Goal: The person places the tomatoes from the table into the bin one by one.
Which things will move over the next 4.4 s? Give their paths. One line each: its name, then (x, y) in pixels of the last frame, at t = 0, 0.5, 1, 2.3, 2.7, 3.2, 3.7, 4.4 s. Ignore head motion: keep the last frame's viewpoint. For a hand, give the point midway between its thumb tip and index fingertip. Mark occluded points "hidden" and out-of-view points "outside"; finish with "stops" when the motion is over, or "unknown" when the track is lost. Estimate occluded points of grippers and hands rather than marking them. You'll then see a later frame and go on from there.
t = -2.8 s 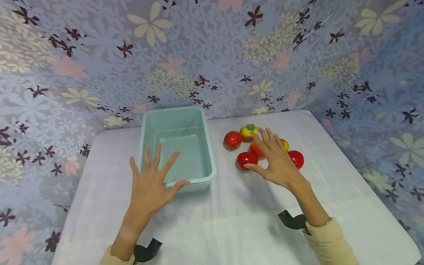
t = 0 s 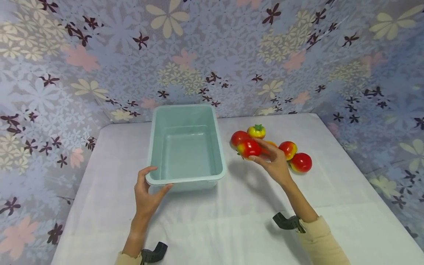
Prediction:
red and yellow tomato: (249, 149) (234, 138) (210, 140) (193, 171) stops
right hand: (258, 148) (244, 138) (220, 139) (233, 135) (245, 131) (244, 135) stops

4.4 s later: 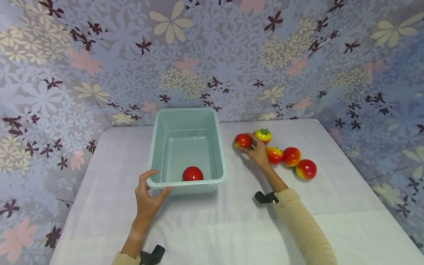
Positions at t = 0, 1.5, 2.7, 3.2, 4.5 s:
red and yellow tomato: (242, 141) (219, 133) (201, 140) stops
red and yellow tomato: (274, 155) (274, 155) (274, 155) (274, 155) (267, 166)
right hand: (247, 141) (227, 132) (236, 136) (268, 141) (269, 161)

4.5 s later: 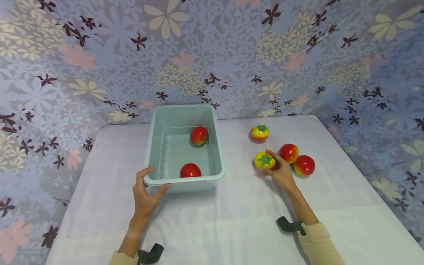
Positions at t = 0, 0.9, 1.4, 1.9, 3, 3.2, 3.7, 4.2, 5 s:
red and yellow tomato: (264, 162) (248, 137) (228, 134) (218, 140) (210, 140) (206, 143) (207, 143) (204, 144) (190, 158)
right hand: (268, 158) (252, 134) (233, 131) (222, 137) (214, 137) (211, 140) (211, 141) (209, 142) (229, 129)

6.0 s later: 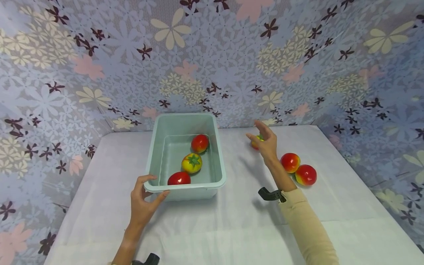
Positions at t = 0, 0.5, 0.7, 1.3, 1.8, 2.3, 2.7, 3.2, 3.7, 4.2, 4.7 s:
red and yellow tomato: (257, 142) (257, 142) (257, 142) (261, 142) (261, 142) (260, 141) (255, 136) (242, 127) (232, 125) (222, 127) (217, 130)
right hand: (257, 128) (264, 133) (267, 134) (269, 140) (270, 140) (269, 139) (264, 134) (250, 125) (242, 123) (232, 126) (227, 129)

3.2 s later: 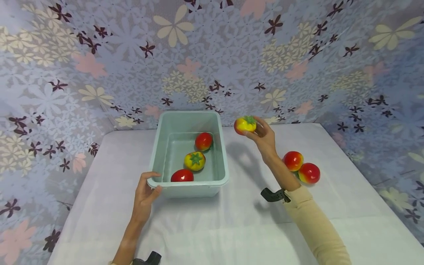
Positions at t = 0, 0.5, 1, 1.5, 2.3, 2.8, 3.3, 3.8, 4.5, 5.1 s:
red and yellow tomato: (245, 125) (236, 123) (226, 125) (220, 128) (216, 130) (208, 150) stops
right hand: (253, 123) (245, 121) (235, 124) (230, 127) (226, 130) (228, 129) (242, 131) (273, 132) (306, 135) (305, 140)

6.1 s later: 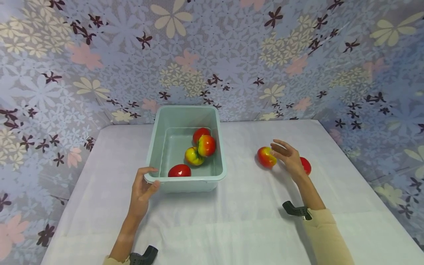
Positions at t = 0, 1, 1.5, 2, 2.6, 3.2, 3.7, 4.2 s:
red and yellow tomato: (267, 157) (263, 154) (256, 138) (239, 134) (225, 137) (217, 141) (202, 170) (202, 170)
right hand: (276, 145) (267, 149) (263, 134) (247, 129) (233, 133) (225, 137) (223, 139) (231, 138)

